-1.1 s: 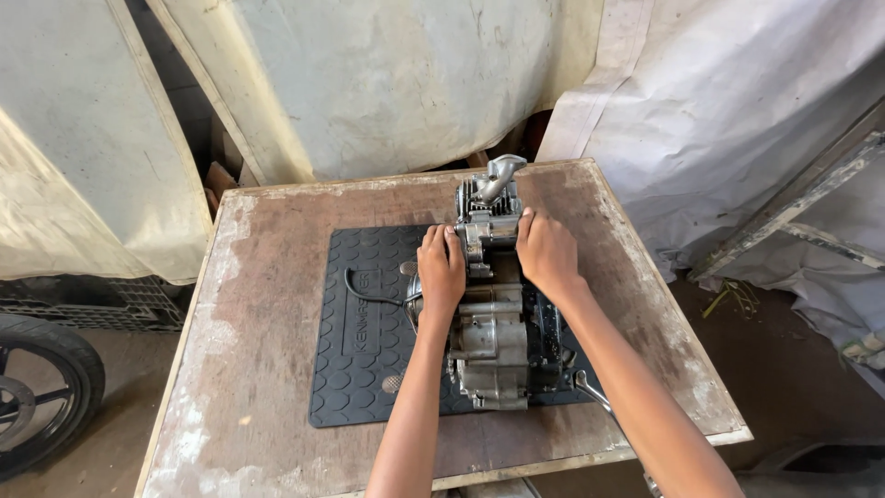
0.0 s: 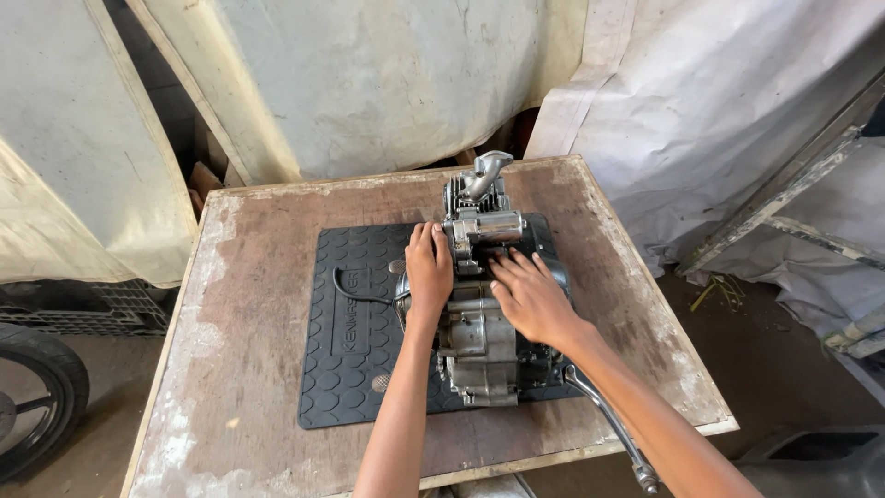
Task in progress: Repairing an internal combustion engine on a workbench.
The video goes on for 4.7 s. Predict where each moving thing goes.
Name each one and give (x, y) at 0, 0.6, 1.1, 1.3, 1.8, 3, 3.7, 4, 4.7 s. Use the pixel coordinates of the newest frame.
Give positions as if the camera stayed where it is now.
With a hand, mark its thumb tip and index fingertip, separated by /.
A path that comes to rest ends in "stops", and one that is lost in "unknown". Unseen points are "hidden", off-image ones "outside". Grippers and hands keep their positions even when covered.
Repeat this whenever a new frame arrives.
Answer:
small dark olive cleaning rag: (495, 259) (490, 255) (485, 256) (483, 256) (484, 257) (510, 270) (476, 303) (471, 316) (492, 299)
right hand: (495, 283)/(493, 268) (475, 281)/(488, 262) (473, 270)/(488, 261) (469, 277)/(482, 264) (475, 274)/(480, 260) (533, 275)/(525, 271) (491, 312)/(484, 300) (480, 312)/(474, 307) (513, 297)/(503, 291)

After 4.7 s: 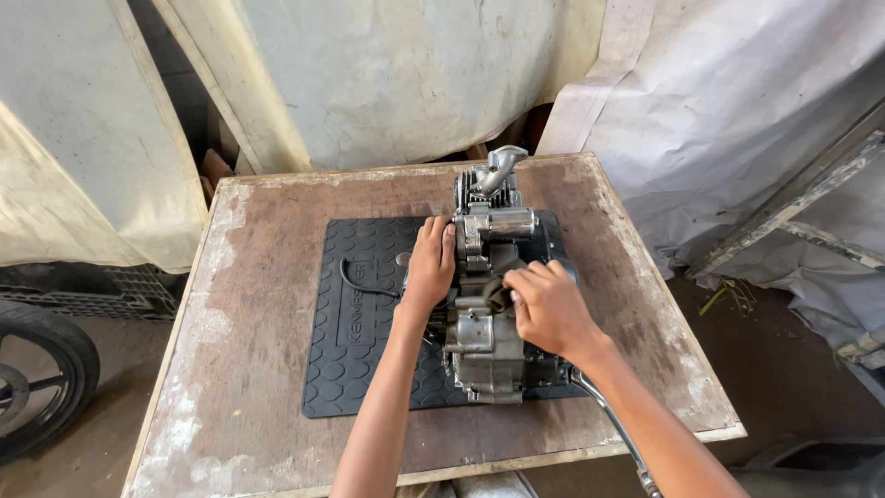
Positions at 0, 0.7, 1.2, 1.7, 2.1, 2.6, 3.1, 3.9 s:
small dark olive cleaning rag: (498, 293) (506, 290) (477, 296) (460, 307) (487, 292) (506, 273) (475, 282) (460, 291)
right hand: (519, 293)/(509, 286) (519, 295)/(525, 292) (497, 297)/(491, 295) (480, 314)/(467, 300) (504, 305)/(500, 297) (515, 283)/(511, 275) (485, 296)/(484, 289) (454, 317)/(455, 303)

